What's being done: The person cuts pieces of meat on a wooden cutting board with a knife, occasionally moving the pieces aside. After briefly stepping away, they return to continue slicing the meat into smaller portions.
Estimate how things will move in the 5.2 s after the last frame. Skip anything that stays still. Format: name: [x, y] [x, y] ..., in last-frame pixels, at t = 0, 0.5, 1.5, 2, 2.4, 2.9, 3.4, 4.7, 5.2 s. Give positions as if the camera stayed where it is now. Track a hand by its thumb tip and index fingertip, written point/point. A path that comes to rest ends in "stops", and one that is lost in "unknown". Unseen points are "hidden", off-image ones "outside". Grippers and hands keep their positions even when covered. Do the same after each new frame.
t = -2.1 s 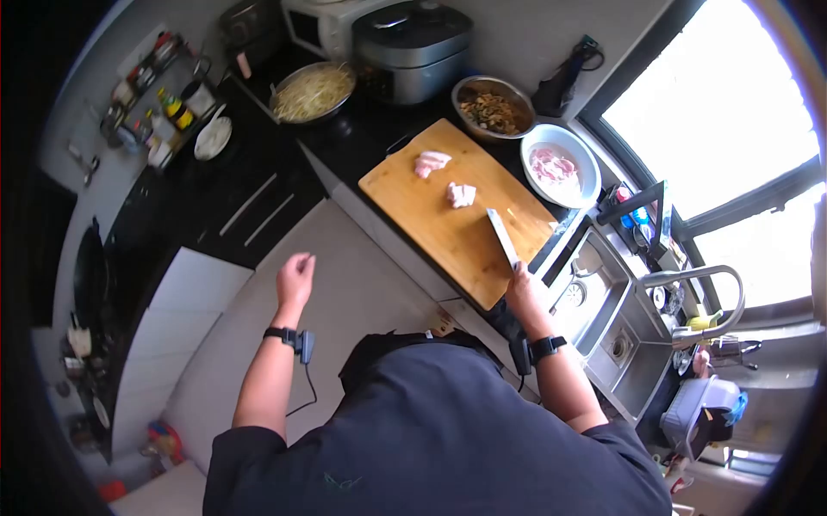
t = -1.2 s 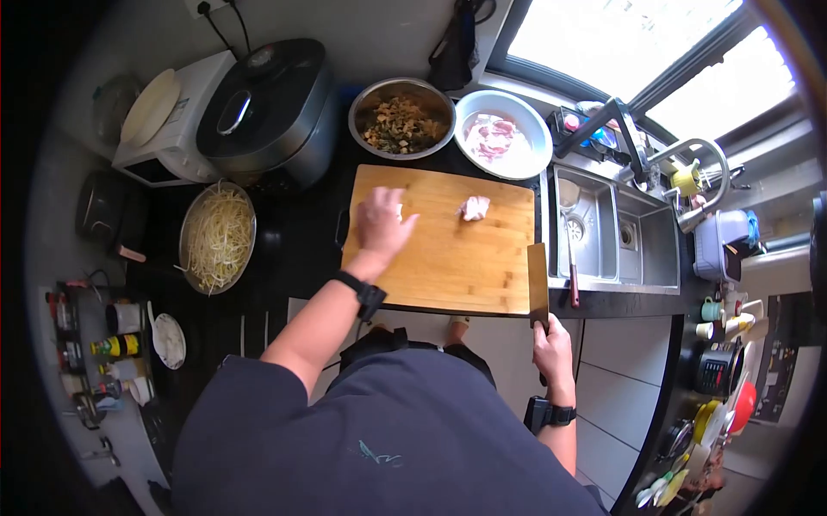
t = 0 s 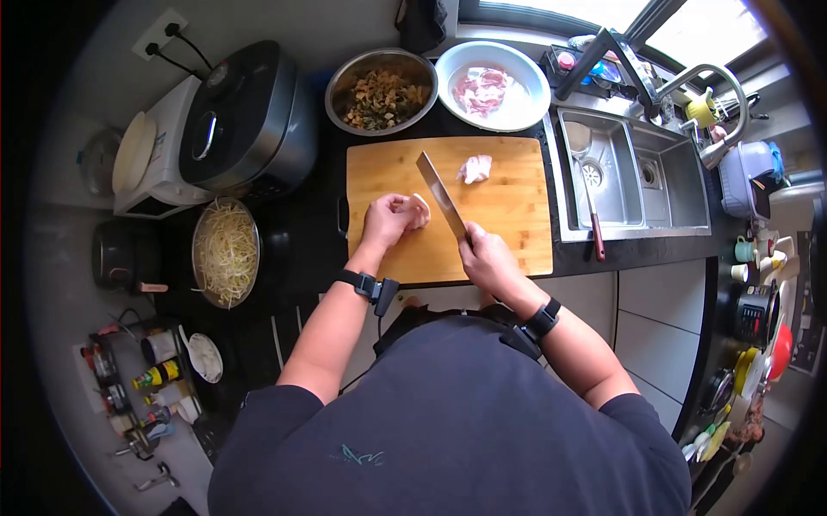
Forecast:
steel cleaver: [442, 196] [431, 202] [427, 197] [415, 188] [419, 204] [447, 202] [424, 215] [417, 205] [414, 198]
pink pork belly piece: [419, 210] [422, 210] [426, 208] [424, 208] [426, 213] [426, 212] [429, 211] [440, 205] [444, 206]
right hand: [461, 239]/[463, 236] [438, 245]/[440, 237] [429, 242]/[432, 231] [420, 237]/[424, 222] [429, 252]/[433, 233] [452, 248]/[453, 235] [438, 260]/[438, 246] [436, 248]/[442, 242] [434, 239]/[442, 236]

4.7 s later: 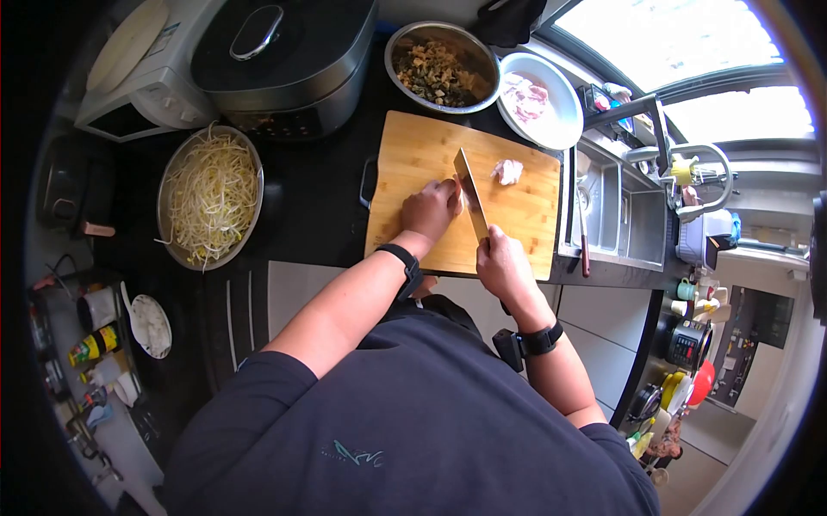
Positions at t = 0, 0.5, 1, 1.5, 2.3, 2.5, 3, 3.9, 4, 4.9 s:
steel cleaver: [470, 195] [468, 187] [466, 183] [463, 186] [476, 209] [472, 200] [473, 205] [479, 212] [472, 203] [465, 202]
right hand: [484, 242]/[486, 237] [482, 233]/[486, 231] [481, 232]/[486, 230] [479, 236]/[484, 234] [491, 254]/[493, 252] [489, 248]/[492, 245] [490, 254]/[493, 249] [501, 252]/[502, 253] [496, 245]/[498, 247] [484, 249]/[487, 250]

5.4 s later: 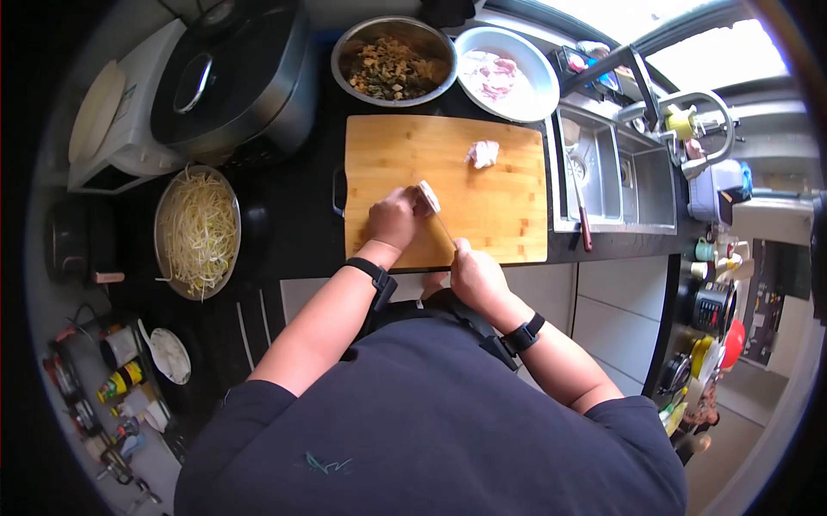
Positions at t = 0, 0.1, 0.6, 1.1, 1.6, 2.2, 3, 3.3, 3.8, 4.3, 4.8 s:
steel cleaver: [437, 223] [430, 210] [418, 200] [409, 185] [414, 189] [429, 201] [427, 195] [434, 197] [449, 200] [479, 182] [436, 183]
left hand: [422, 202]/[418, 196] [420, 201]/[416, 196] [420, 203]/[412, 200] [421, 207]/[410, 206] [422, 208]/[411, 208] [423, 211]/[410, 211] [427, 205]/[418, 203] stops
right hand: [458, 263]/[461, 253] [453, 261]/[455, 251] [452, 250]/[453, 240] [445, 228]/[448, 222] [453, 231]/[454, 224] [470, 236]/[473, 228] [469, 230]/[469, 224] [475, 233]/[474, 227] [481, 233]/[482, 235] [494, 220]/[494, 225] [465, 218]/[472, 222]

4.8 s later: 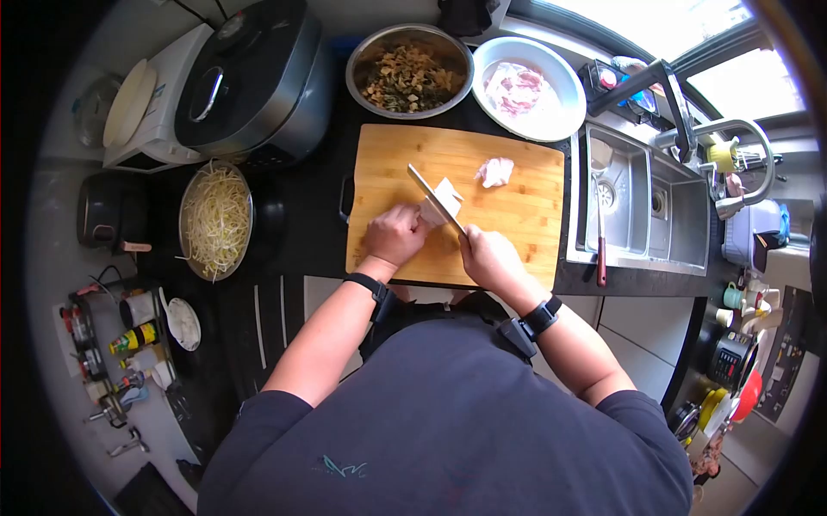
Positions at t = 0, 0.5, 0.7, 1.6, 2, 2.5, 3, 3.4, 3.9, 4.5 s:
steel cleaver: [437, 200] [412, 192] [429, 204] [435, 198] [418, 191] [414, 183] [425, 185] [478, 213] [574, 215] [549, 222]
pink pork belly piece: [435, 210] [426, 211] [428, 213] [426, 205] [421, 208] [422, 209] [426, 208] [416, 209] [408, 207] [408, 207]
pale pork skin scrap: [448, 193] [448, 193] [448, 193] [448, 193] [448, 193] [448, 193] [448, 193] [453, 181] [463, 179] [454, 189]
left hand: [421, 216]/[418, 215] [425, 216]/[418, 219] [424, 213]/[417, 216] [427, 212]/[419, 208] [425, 209]/[418, 207] [429, 207]/[421, 202] [426, 211]/[421, 206] [412, 207]/[410, 202] [474, 184]/[452, 166] [472, 199]/[456, 196]
right hand: [462, 238]/[470, 243] [453, 236]/[455, 233] [469, 240]/[472, 238] [461, 240]/[471, 241] [454, 236]/[458, 234] [447, 222]/[451, 220] [457, 230]/[460, 228] [491, 251]/[493, 254] [582, 257]/[582, 259] [577, 260]/[579, 260]

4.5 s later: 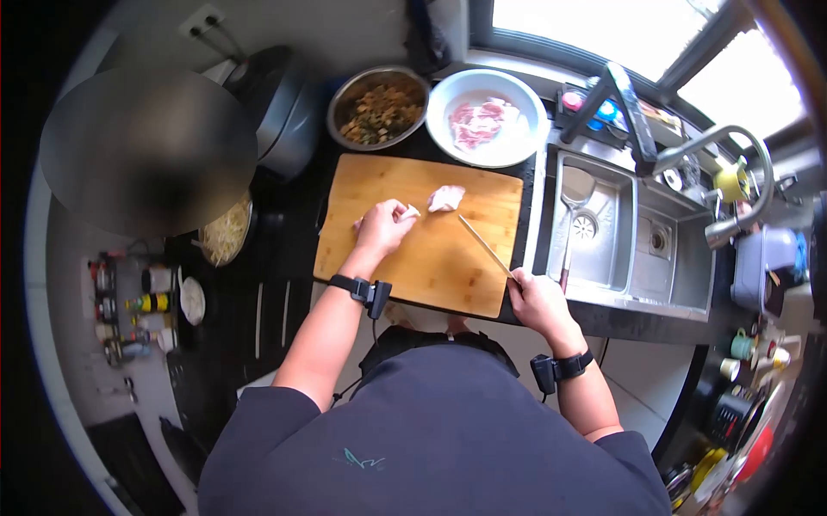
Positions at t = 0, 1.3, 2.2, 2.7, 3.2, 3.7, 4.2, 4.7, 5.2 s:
steel cleaver: [485, 245] hidden [446, 257] [461, 243] [459, 243] [406, 212] [381, 207] [380, 213] [387, 232]
pink pork belly piece: [358, 224] hidden [370, 229] [362, 215] [369, 211] [377, 211] stops
left hand: [415, 220]/[404, 218] outside/[519, 515] [369, 228]/[358, 213] [377, 206]/[369, 201] [359, 224]/[354, 216] [377, 222]/[377, 212] [378, 219]/[379, 208] stops
right hand: [512, 285]/[517, 286] [431, 301]/[423, 293] [480, 284]/[477, 278] [466, 282]/[468, 281] [464, 284]/[463, 275] [406, 259]/[413, 243] [378, 254]/[389, 237] [382, 257]/[390, 248] [391, 272]/[398, 271]

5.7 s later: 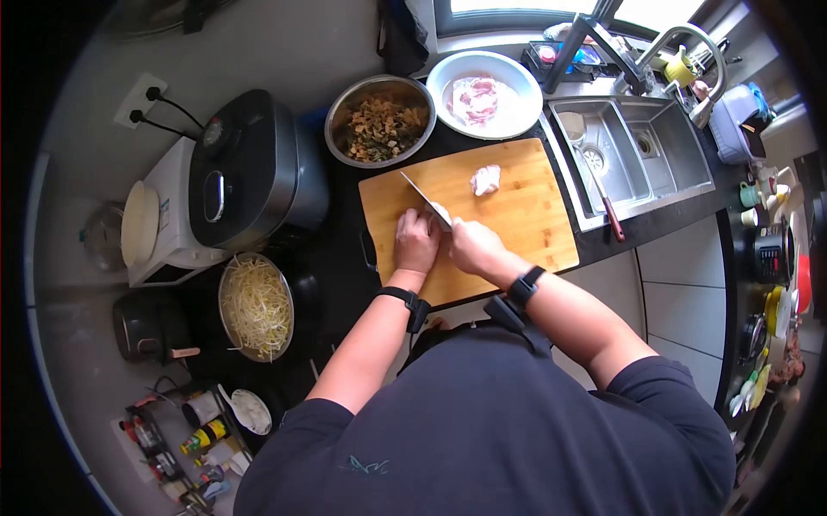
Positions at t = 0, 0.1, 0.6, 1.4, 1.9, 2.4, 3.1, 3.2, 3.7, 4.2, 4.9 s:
steel cleaver: [425, 200] [440, 216] [465, 204] [442, 232] [457, 241] [461, 226] [430, 210] [422, 209] [428, 226] [436, 226] [440, 218]
right hand: [455, 241]/[459, 235] [472, 259]/[475, 254] [482, 240]/[483, 243] [472, 271]/[475, 263] [485, 281]/[489, 270] [479, 262]/[485, 261] [457, 250]/[459, 240] [451, 250]/[453, 241] [466, 269]/[464, 254] [472, 267]/[473, 257] [470, 252]/[474, 248]

